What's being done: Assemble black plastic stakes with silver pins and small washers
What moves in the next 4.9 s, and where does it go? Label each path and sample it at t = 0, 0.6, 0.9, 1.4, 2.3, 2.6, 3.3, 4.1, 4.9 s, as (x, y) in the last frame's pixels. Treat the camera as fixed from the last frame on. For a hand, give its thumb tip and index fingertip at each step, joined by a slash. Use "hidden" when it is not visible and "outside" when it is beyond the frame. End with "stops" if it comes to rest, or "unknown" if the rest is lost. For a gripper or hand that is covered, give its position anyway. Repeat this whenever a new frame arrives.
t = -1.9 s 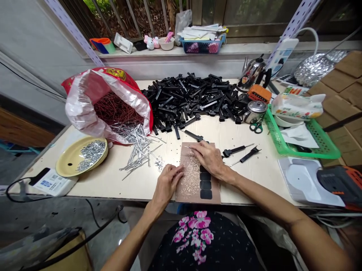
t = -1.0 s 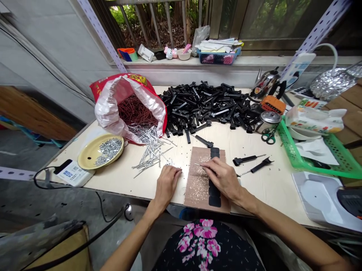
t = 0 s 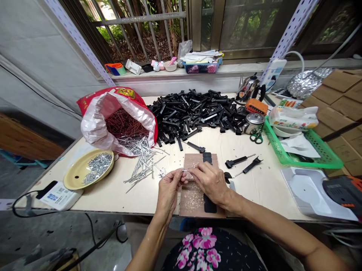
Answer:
black plastic stake with silver pin: (226, 175) (226, 176) (225, 177) (227, 175) (225, 153) (210, 163) (217, 157) (225, 149) (249, 147)
black plastic stake with silver pin: (196, 147) (196, 147) (196, 147) (196, 147) (196, 147) (196, 147) (196, 147) (196, 147) (225, 143)
left hand: (184, 171)/(184, 172) (185, 172)/(186, 174) (188, 172)/(188, 175) (190, 171)/(190, 174) (193, 170)/(193, 165) (192, 170)/(192, 166) (191, 169)/(191, 164) (190, 170)/(192, 166) (163, 167)/(165, 171)
right hand: (193, 173)/(191, 173) (195, 174)/(193, 173) (195, 175)/(194, 174) (199, 174)/(194, 172) (227, 154)/(225, 154) (213, 165)/(212, 167) unknown

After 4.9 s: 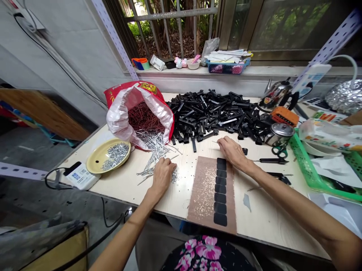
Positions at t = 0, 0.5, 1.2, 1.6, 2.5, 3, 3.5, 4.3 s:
black plastic stake with silver pin: (243, 151) (232, 177) (238, 182) (239, 183) (240, 185) (242, 185) (245, 185) (247, 183)
left hand: (175, 165)/(177, 169) (190, 163)/(188, 162) (196, 165)/(194, 163) (198, 165)/(196, 165) (201, 166)/(197, 167) (203, 166)/(201, 163) (204, 166)/(202, 165) (206, 165)/(203, 165)
right hand: (220, 144)/(217, 144) (199, 168)/(193, 163) (204, 168)/(200, 166) (206, 170)/(204, 170) (208, 171)/(206, 171) (210, 171)/(207, 169) (211, 169)/(209, 170) (212, 168)/(209, 168)

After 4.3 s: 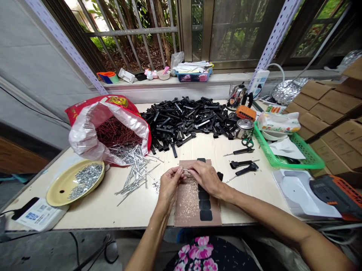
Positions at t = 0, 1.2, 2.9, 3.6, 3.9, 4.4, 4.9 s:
black plastic stake with silver pin: (219, 176) (219, 179) (220, 169) (253, 179) stops
right hand: (191, 171)/(189, 171) (190, 170)/(189, 173) (221, 171)/(219, 173) (170, 147)/(174, 146) (175, 151)/(175, 146) (169, 155)/(166, 145) (168, 141)/(166, 139)

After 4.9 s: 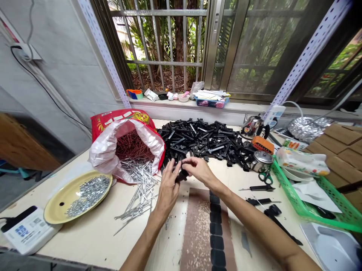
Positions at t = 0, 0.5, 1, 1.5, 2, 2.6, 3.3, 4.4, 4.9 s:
black plastic stake with silver pin: hidden (203, 168) (194, 166) (198, 172) (207, 177) (202, 195) (194, 209) (236, 214) (239, 216)
black plastic stake: (182, 175) (174, 185) (168, 187) (174, 188) (189, 174) (188, 184) stops
black plastic stake: hidden (167, 180) (161, 180) (169, 184) (190, 170) (191, 174) stops
left hand: (177, 179)/(180, 163) (181, 179)/(178, 179) (177, 178)/(177, 177) (187, 185)/(184, 186) (192, 182)/(190, 182) (176, 217)/(176, 222) (182, 206)/(182, 205) (197, 209)/(195, 210) (202, 206)/(200, 209)
right hand: (185, 164)/(183, 162) (201, 165)/(201, 164) (195, 161)/(200, 153) (201, 174)/(201, 164) (208, 180)/(205, 178) (209, 200)/(202, 193) (197, 212)/(190, 208) (207, 214)/(202, 210) (209, 210)/(209, 211)

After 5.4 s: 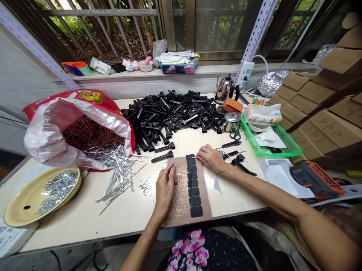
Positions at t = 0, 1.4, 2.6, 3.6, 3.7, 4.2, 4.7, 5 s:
black plastic stake with silver pin: (218, 151) (179, 164) (180, 157) (212, 157) (211, 156) (208, 150) stops
left hand: (174, 170)/(173, 164) (162, 164)/(163, 165) (174, 164)/(173, 160) (173, 167)/(172, 168) (172, 167)/(173, 169) (173, 166)/(173, 169) stops
right hand: (199, 161)/(200, 162) (181, 165)/(179, 166) (181, 159)/(177, 159) (180, 166)/(180, 167) stops

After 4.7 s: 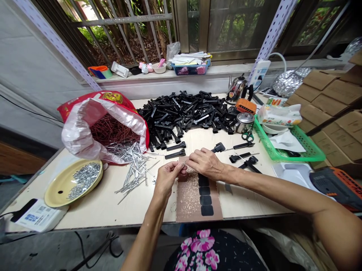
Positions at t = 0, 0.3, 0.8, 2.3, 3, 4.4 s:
black plastic stake with silver pin: (218, 148) (218, 149) (220, 152) (234, 173) (235, 165) hidden
black plastic stake: (175, 154) (175, 154) (175, 154) (175, 154) (175, 154) (163, 146)
left hand: (185, 164)/(185, 167) (185, 165)/(185, 168) (185, 165)/(185, 167) (185, 168)/(183, 162) (183, 170)/(183, 165) (163, 148)/(166, 145)
right hand: (189, 162)/(190, 163) (191, 162)/(190, 164) (192, 162)/(188, 162) (210, 178)/(209, 181) (230, 163)/(228, 164) (182, 134)/(181, 132)

